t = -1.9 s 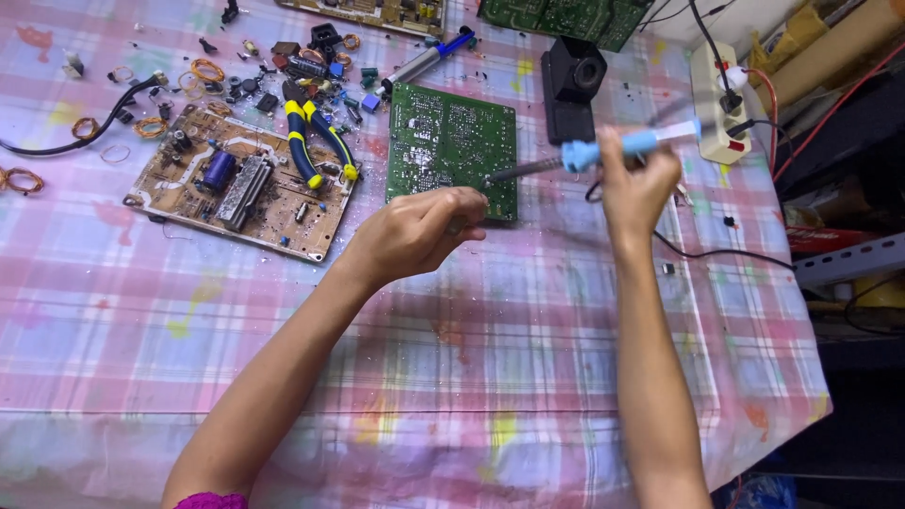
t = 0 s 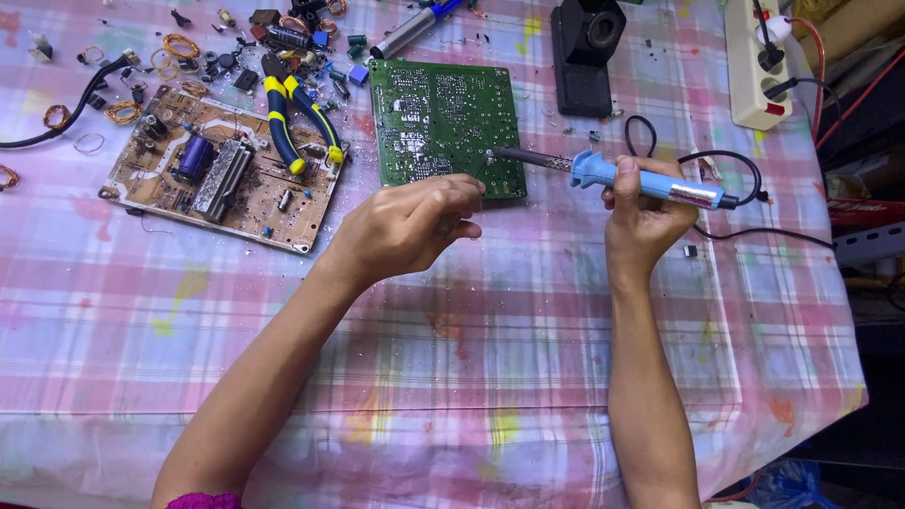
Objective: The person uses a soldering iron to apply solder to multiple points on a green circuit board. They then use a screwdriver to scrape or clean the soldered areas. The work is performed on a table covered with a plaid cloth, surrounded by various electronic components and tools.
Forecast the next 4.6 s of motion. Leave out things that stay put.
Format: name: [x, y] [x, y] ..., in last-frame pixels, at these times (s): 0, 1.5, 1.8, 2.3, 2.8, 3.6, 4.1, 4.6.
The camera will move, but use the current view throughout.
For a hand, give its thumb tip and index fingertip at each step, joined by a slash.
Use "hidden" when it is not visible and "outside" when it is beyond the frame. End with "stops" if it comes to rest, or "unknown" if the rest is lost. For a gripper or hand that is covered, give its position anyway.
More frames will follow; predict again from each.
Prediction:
light blue soldering iron: [605, 173] [607, 171] [607, 170] [613, 168] [605, 162] [571, 67] [559, 62] [565, 73]
yellow-handled screwdriver: hidden hidden hidden hidden hidden hidden [418, 190] [422, 209]
left hand: [485, 223]/[468, 214] [482, 220]/[468, 210] [482, 219]/[466, 208] [485, 220]/[469, 210] [482, 217]/[465, 207] [472, 213]/[457, 194] stops
right hand: [626, 155]/[619, 161] [638, 149]/[626, 160] [641, 149]/[628, 159] [643, 148]/[632, 157] [636, 134]/[626, 149] [570, 37]/[575, 49] [549, 32]/[566, 40] [559, 42]/[562, 55]

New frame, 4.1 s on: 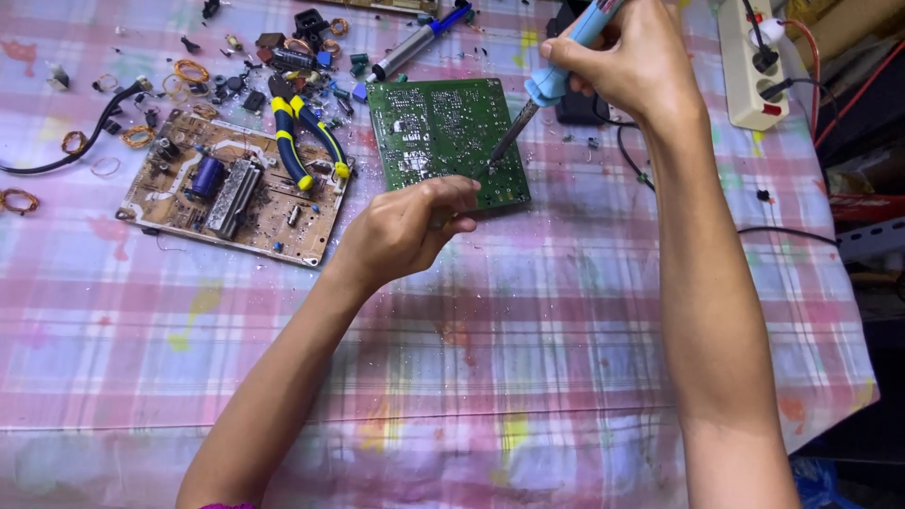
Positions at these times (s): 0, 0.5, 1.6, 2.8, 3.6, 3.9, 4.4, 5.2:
light blue soldering iron: [556, 73] [562, 84] [548, 90] [608, 146] [614, 158] [613, 158] [620, 156] [613, 158]
yellow-handled screwdriver: [423, 202] [427, 220] [445, 221] [456, 204] [457, 201] stops
right hand: [545, 46]/[562, 52] [555, 55]/[559, 68] [539, 63]/[541, 74] [628, 123]/[623, 137] [644, 132]/[629, 145] stops

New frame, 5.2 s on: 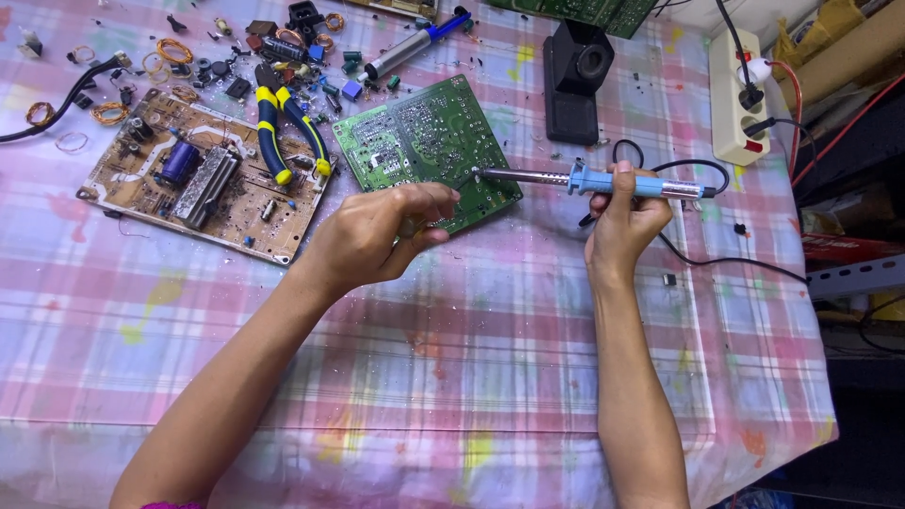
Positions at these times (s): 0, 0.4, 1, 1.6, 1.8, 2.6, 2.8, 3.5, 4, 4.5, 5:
light blue soldering iron: [597, 181] [597, 181] [597, 181] [596, 181] [601, 179] [604, 182] [591, 169] [555, 107] [542, 112] [598, 169] [598, 193]
yellow-handled screwdriver: [430, 208] [428, 208] [429, 208] [427, 208] [427, 209] [426, 209] [426, 210] [424, 210] [416, 215] [409, 211] [416, 202]
left hand: [452, 231]/[435, 220] [453, 230]/[435, 218] [454, 229]/[437, 217] [452, 228]/[437, 218] [454, 229]/[436, 218] [452, 228]/[436, 219] [452, 229]/[435, 221] [446, 231]/[440, 203] [440, 225]/[431, 203] [443, 213]/[427, 206] [434, 204]/[418, 194]
right hand: [626, 160]/[610, 171] [627, 160]/[610, 171] [627, 158]/[611, 170] [627, 159]/[611, 170] [635, 159]/[621, 169] [634, 156]/[618, 173] [612, 139]/[605, 159] [539, 88]/[546, 99] [532, 87]/[534, 95] [609, 146]/[608, 170] [625, 171]/[612, 182]

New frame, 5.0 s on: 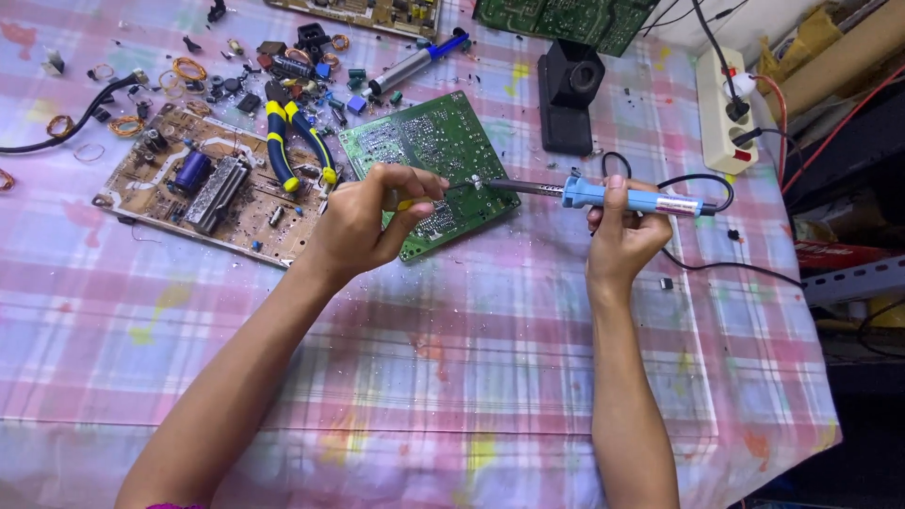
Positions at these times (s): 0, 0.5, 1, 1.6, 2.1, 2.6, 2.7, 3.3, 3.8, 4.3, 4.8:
light blue soldering iron: [593, 195] [590, 195] [588, 193] [547, 110] [533, 109] [591, 163] [595, 169] [596, 179] stops
yellow-handled screwdriver: [420, 199] [417, 201] [416, 200] [409, 197] [411, 199] [425, 228] [428, 229] [443, 219] stops
left hand: [437, 201]/[422, 192] [439, 201]/[421, 194] [438, 200]/[420, 193] [423, 202]/[410, 191] [428, 205]/[415, 192] [452, 230]/[436, 218] [455, 234]/[441, 222] [463, 243]/[447, 231] [468, 251]/[451, 242] stops
right hand: [617, 173]/[605, 185] [616, 174]/[605, 185] [611, 169]/[599, 183] [542, 83]/[544, 93] [522, 89]/[532, 92] [604, 139]/[602, 150] [611, 148]/[607, 160] [616, 158]/[611, 171] stops

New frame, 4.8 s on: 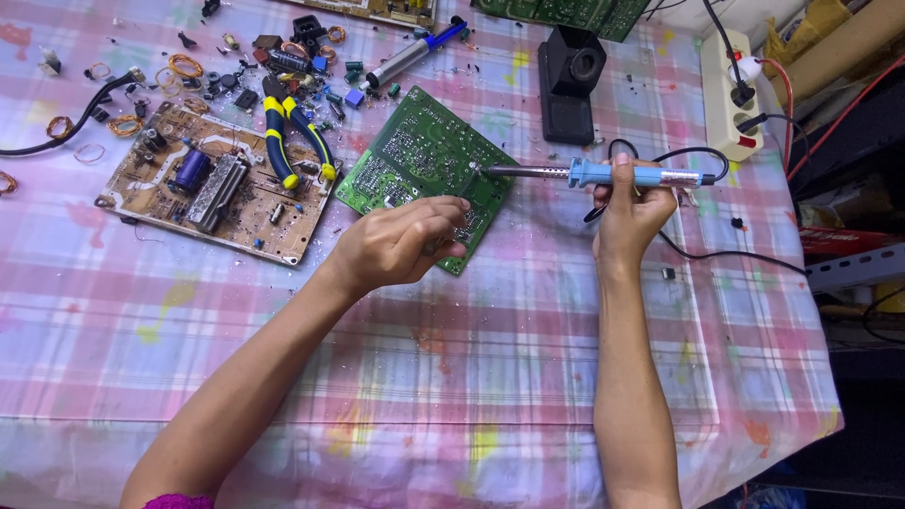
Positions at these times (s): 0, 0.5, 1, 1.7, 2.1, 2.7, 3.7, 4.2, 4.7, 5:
left hand: [467, 243]/[451, 237] [466, 243]/[450, 235] [465, 242]/[450, 234] [464, 241]/[447, 232] [463, 240]/[446, 231] [465, 238]/[450, 230] [467, 237]/[450, 229] [469, 239]/[452, 229] [467, 236]/[450, 226] [464, 230]/[447, 219]
right hand: [622, 151]/[613, 165] [621, 152]/[614, 165] [618, 158]/[607, 169] [623, 154]/[612, 166] [637, 157]/[625, 168] [624, 156]/[612, 168] [618, 156]/[608, 168] [613, 155]/[606, 169] [604, 163]/[610, 166] [603, 167]/[610, 168]

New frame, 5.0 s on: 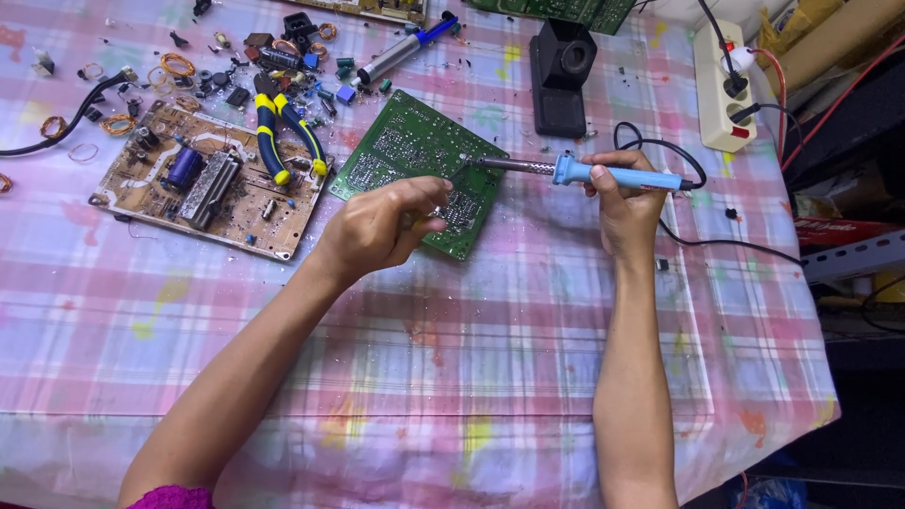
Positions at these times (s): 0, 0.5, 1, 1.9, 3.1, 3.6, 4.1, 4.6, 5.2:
light blue soldering iron: [580, 171] [580, 171] [587, 169] [578, 176] [612, 174] [611, 178] [602, 176] [601, 174] [587, 177]
yellow-handled screwdriver: [424, 201] [412, 205] [408, 204] [408, 200] [347, 198] [344, 183] [372, 202] [373, 205] [397, 213]
square green circuit board: [419, 173] [419, 173] [419, 173] [419, 173] [419, 173] [419, 173] [434, 188] stops
left hand: [450, 220]/[432, 210] [442, 208]/[423, 198] [437, 205]/[418, 197] [435, 204]/[416, 196] [391, 201]/[370, 189] [370, 177]/[355, 166] [393, 208]/[382, 190] [395, 215]/[383, 194] [400, 227]/[387, 207]
right hand: [591, 158]/[598, 159] [602, 152]/[599, 165] [614, 150]/[604, 164] [601, 156]/[596, 173] [642, 154]/[629, 165] [640, 155]/[629, 168] [629, 152]/[617, 164] [628, 153]/[620, 163] [625, 156]/[609, 168]

